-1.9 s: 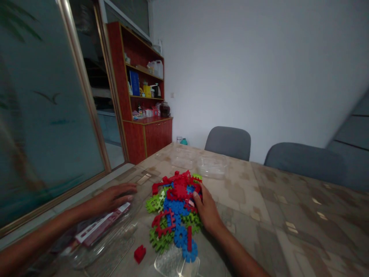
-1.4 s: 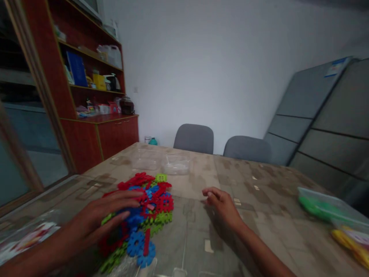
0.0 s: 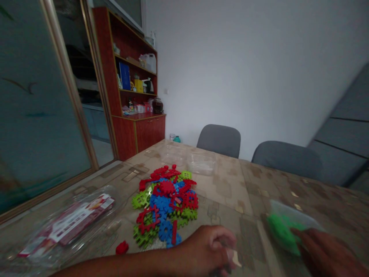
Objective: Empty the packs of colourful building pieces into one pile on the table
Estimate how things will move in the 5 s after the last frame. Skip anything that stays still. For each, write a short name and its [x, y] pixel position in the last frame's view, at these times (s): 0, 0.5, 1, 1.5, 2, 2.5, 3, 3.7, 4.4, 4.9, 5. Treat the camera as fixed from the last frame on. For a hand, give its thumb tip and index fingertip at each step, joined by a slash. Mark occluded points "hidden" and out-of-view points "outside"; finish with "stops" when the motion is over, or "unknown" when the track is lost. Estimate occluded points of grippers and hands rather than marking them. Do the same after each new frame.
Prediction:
translucent plastic tub: hidden [212, 274] outside outside outside outside outside outside outside outside outside
plain translucent lid: hidden [214, 266] [227, 273] [227, 273] [227, 274] [226, 271] [229, 276] [234, 274] [226, 273] [231, 273] [231, 272]
bunch of green building pieces: hidden [211, 275] outside outside outside outside outside outside outside outside outside
left hand: [241, 260]/[238, 248] [200, 244]/[201, 239] [198, 243]/[200, 233] [199, 241]/[203, 229] [203, 243]/[205, 234] [202, 239]/[205, 232] [200, 241]/[205, 233] [224, 249]/[230, 248] [199, 249]/[202, 243] [201, 251]/[201, 242] [202, 250]/[201, 239]

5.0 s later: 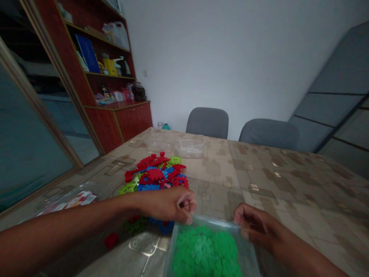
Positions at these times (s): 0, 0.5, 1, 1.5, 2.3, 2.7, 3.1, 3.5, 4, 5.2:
translucent plastic tub: [209, 255] [208, 252] [207, 249] [211, 245] [222, 249] [217, 247] [219, 246] [221, 243] [222, 245] [234, 254]
plain translucent lid: [210, 250] [209, 245] [208, 243] [212, 240] [223, 244] [218, 241] [220, 241] [222, 238] [223, 240] [236, 244]
bunch of green building pieces: [206, 253] [206, 250] [206, 247] [210, 245] [220, 248] [216, 246] [219, 246] [220, 243] [223, 244] [232, 253]
left hand: [191, 226]/[189, 217] [194, 218]/[180, 213] [191, 219]/[180, 211] [187, 217]/[179, 207] [195, 221]/[192, 208] [197, 216]/[195, 204] [200, 214]/[196, 201] [200, 233]/[195, 215] [200, 236]/[197, 219] [200, 232]/[198, 240]
right hand: [238, 227]/[243, 234] [234, 221]/[237, 227] [232, 219]/[237, 226] [235, 217]/[244, 222] [212, 218]/[218, 220] [211, 210]/[212, 212] [209, 211]/[212, 210] [204, 208]/[211, 208] [205, 212]/[208, 209] [215, 204]/[218, 214]

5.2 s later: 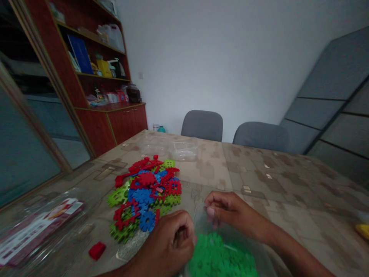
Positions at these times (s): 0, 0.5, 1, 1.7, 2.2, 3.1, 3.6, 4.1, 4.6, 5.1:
translucent plastic tub: [224, 258] [219, 258] [220, 262] [213, 262] [219, 256] [224, 251] [210, 238] [197, 225] [146, 229] [110, 149]
plain translucent lid: [226, 248] [223, 252] [224, 252] [237, 259] [271, 257] [121, 192] outside outside stops
bunch of green building pieces: [222, 258] [219, 258] [218, 262] [213, 263] [218, 257] [223, 254] [211, 239] [201, 226] [155, 233] [115, 149]
left hand: [191, 237]/[188, 245] [194, 237]/[200, 255] [195, 228]/[199, 247] [197, 234]/[208, 254] [185, 214]/[193, 221] [111, 193]/[108, 176] outside [16, 225]/[26, 209] [115, 207]/[139, 195] [96, 148]/[98, 130]
right hand: [207, 208]/[210, 217] [214, 220]/[235, 236] [229, 227]/[244, 248] [205, 221]/[213, 225] [266, 216]/[262, 225] [234, 228]/[240, 245] unknown

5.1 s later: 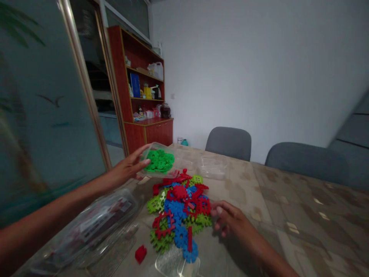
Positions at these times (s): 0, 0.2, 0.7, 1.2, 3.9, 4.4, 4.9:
translucent plastic tub: [157, 161] [163, 169] [160, 171] [199, 195] [244, 175] stops
bunch of green building pieces: [159, 161] [164, 175] [163, 188] stops
left hand: [153, 160]/[152, 145] [157, 170]/[158, 154] [157, 180]/[163, 160] [182, 179]/[184, 169] [213, 238]/[212, 246] [209, 248]/[209, 249] [205, 247]/[208, 247]
right hand: [216, 208]/[210, 210] [213, 209]/[209, 210] [211, 210]/[208, 210] [233, 206]/[222, 197] [294, 275]/outside [260, 261]/[261, 276] [259, 265]/[260, 273]

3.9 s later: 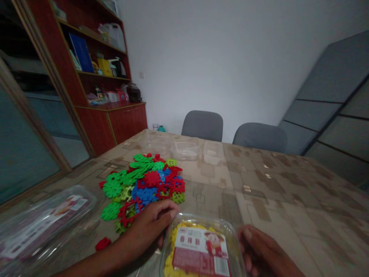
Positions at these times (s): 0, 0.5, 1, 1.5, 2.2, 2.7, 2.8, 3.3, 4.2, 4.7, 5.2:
clear plastic snack tray: [199, 254] [198, 255] [198, 250] [199, 258] [196, 264] [188, 270] [186, 271] [185, 271] [182, 269] [189, 266] [185, 263]
clear lid with red and white label: [200, 249] [199, 251] [199, 246] [200, 253] [198, 261] [192, 269] [189, 269] [188, 270] [186, 267] [205, 261] [195, 258]
bunch of yellow building pieces: [196, 254] [195, 255] [195, 249] [195, 258] [192, 264] [184, 270] [181, 271] [180, 271] [176, 271] [183, 271] hidden
left hand: [180, 213]/[181, 220] [177, 222]/[177, 223] [173, 222]/[176, 222] [175, 227]/[175, 223] [172, 237]/[173, 232] [171, 250]/[174, 240] [169, 248]/[172, 239] [173, 245]/[176, 239] [176, 236]/[175, 235] [199, 227]/[203, 224] [193, 217]/[196, 215]
right hand: [242, 223]/[236, 244] [219, 220]/[220, 230] [219, 223]/[220, 228] [221, 223]/[225, 231] [216, 240]/[225, 243] [198, 248]/[199, 244] [197, 248]/[199, 247] [196, 243]/[195, 245] [188, 234]/[196, 243] [204, 233]/[215, 251] [216, 240]/[218, 257]

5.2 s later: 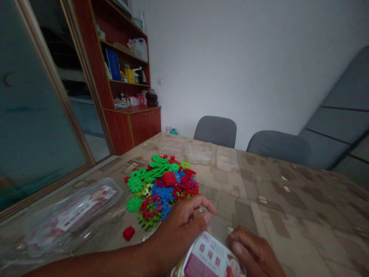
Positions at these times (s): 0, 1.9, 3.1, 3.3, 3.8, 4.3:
clear plastic snack tray: [203, 260] [187, 222] [145, 153] [147, 155] [147, 157] [154, 160]
clear lid with red and white label: [210, 259] [102, 221] [107, 214] stops
bunch of yellow building pieces: hidden [187, 223] [146, 153] [147, 155] [147, 156] [159, 171]
left hand: [211, 217]/[213, 216] [111, 191]/[117, 189] [135, 149]/[139, 139] [134, 149]/[138, 143] [136, 154]/[137, 141] [141, 166]/[150, 148]
right hand: [232, 244]/[234, 262] [207, 207]/[209, 223] [201, 175]/[198, 177] [200, 176]/[196, 177] [194, 168]/[192, 167] [184, 168]/[183, 166]

